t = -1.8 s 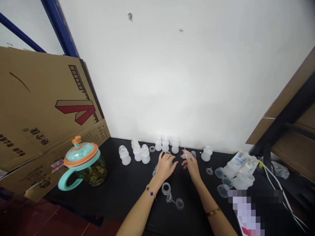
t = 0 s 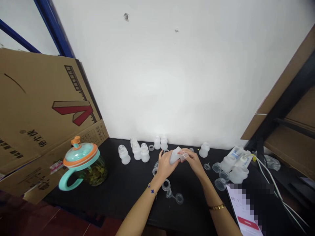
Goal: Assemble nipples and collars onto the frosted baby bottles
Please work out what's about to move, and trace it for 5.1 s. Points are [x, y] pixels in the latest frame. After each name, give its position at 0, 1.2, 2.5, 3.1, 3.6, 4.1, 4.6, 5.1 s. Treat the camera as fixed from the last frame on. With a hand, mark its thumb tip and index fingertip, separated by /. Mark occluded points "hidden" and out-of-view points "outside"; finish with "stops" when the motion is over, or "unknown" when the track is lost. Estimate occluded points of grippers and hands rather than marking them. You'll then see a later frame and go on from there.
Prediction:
frosted baby bottle: [175, 155] [177, 158] [181, 161] stops
clear collar with nipple: [184, 157] [188, 154] [191, 156] [191, 156] [190, 155] [189, 157] stops
left hand: [178, 159]/[175, 151] [179, 161]/[177, 153] [183, 166]/[181, 156] [184, 168]/[183, 158] [183, 167]/[182, 158] [183, 167]/[182, 158] stops
right hand: [182, 153]/[179, 154] [190, 155]/[189, 149] [194, 152]/[192, 152] [193, 152]/[192, 153] [192, 153]/[191, 151] [192, 152]/[190, 153] [189, 153]/[188, 154] [188, 153]/[187, 154]

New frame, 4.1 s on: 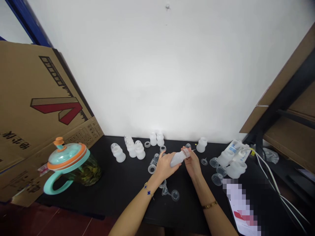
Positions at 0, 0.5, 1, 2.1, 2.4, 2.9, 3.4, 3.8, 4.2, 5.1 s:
left hand: [179, 164]/[178, 154] [178, 163]/[177, 154] [178, 163]/[177, 152] [178, 162]/[178, 148] stops

